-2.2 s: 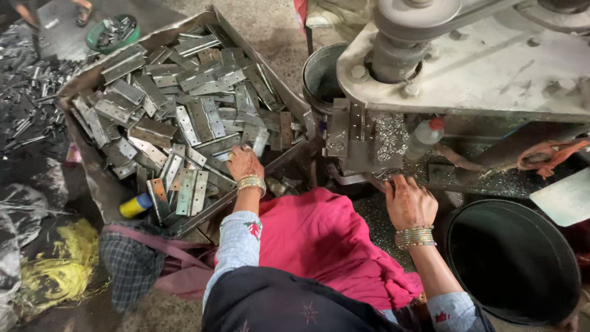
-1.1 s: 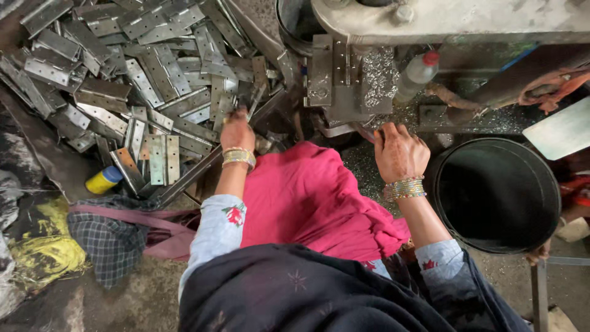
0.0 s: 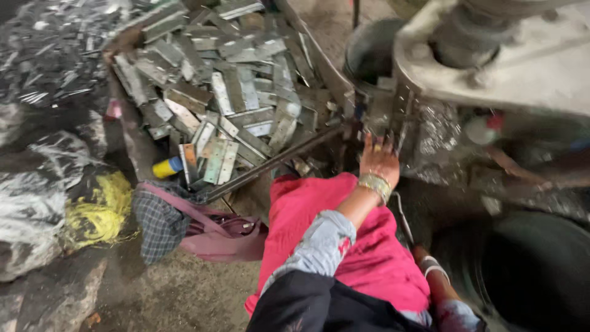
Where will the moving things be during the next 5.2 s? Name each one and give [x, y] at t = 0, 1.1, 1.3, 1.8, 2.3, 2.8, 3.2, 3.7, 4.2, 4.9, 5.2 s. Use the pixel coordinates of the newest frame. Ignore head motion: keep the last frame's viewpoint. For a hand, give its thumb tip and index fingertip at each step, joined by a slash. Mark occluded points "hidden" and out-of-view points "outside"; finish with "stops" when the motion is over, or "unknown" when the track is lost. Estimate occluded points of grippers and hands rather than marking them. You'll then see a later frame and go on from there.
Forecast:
metal machine lever: [406, 226] [410, 210] [412, 218] [411, 218] [414, 213] [415, 215] [415, 216] [415, 224] stops
steel hinge: [381, 120] [385, 125] [391, 116] [388, 123] [388, 118] [391, 116] [393, 118] [390, 124] [392, 116] hidden hidden
left hand: [396, 160]/[394, 152] [396, 156]/[395, 144] [399, 156]/[398, 145] [398, 157]/[394, 146] [401, 152]/[396, 144] [402, 153]/[396, 147] [405, 155]/[402, 146] [400, 155]/[396, 151] [407, 138]/[401, 134] [406, 134]/[401, 129] [404, 133]/[400, 128]
right hand: [408, 250]/[416, 244] [412, 228]/[422, 227] [411, 230]/[419, 226] [410, 233]/[421, 232] [411, 228]/[421, 230] [410, 231]/[421, 230] [411, 230]/[420, 229] [412, 232]/[421, 230] [412, 236]/[424, 237] stops

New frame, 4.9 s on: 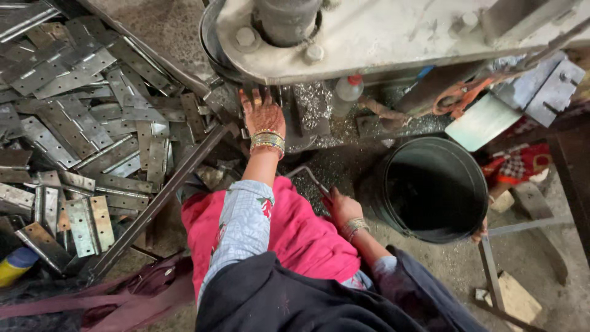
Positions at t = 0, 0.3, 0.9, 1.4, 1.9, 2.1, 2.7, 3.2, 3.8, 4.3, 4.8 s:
metal machine lever: [322, 188] [322, 188] [322, 190] [313, 181] [312, 177] [312, 177] [315, 176] [315, 173] [312, 181] [318, 185] [319, 187]
steel hinge: hidden hidden hidden [249, 102] [270, 109] [275, 110] [256, 120] [256, 108] [254, 115] [254, 110] [261, 103]
left hand: [277, 107]/[272, 103] [275, 107]/[271, 103] [278, 106]/[273, 99] [277, 130]/[269, 116] [291, 131]/[287, 125] [291, 132]/[287, 129] [285, 150]/[281, 142] [283, 146]/[280, 135] [280, 142]/[275, 128] [275, 143]/[272, 129] [280, 130]/[275, 120]
right hand: [322, 196]/[332, 191] [322, 198]/[332, 195] [324, 199]/[335, 198] [322, 191]/[331, 183] [314, 190]/[328, 177] [315, 190]/[328, 178] [317, 189]/[331, 181] [320, 191]/[328, 183] [316, 194]/[326, 186] [312, 194]/[323, 197] [316, 195]/[325, 197]

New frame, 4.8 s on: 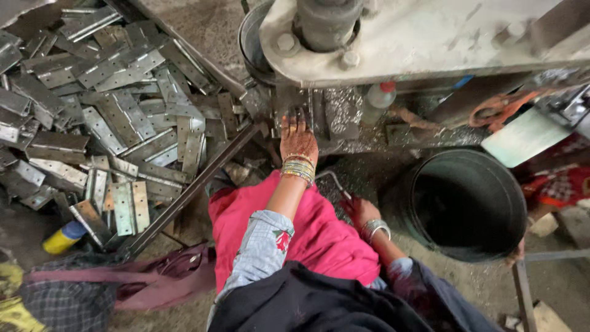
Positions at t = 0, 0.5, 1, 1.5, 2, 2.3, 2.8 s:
metal machine lever: [343, 191] [345, 188] [339, 183] [346, 190] [330, 172] [327, 166] [359, 174]
steel hinge: [190, 132] [190, 132] [190, 132] [190, 132] [190, 132] [185, 130] [300, 162]
left hand: [309, 132]/[304, 122] [310, 119]/[306, 111] [310, 103]/[301, 101] [305, 112]/[302, 105] [190, 164]/[184, 161] [190, 154]/[188, 151] [304, 183]/[299, 162]
right hand: [339, 198]/[348, 201] [339, 198]/[349, 199] [338, 196]/[350, 198] [344, 203]/[352, 205] [340, 169]/[348, 168] [340, 166]/[349, 166] [317, 196]/[319, 162]

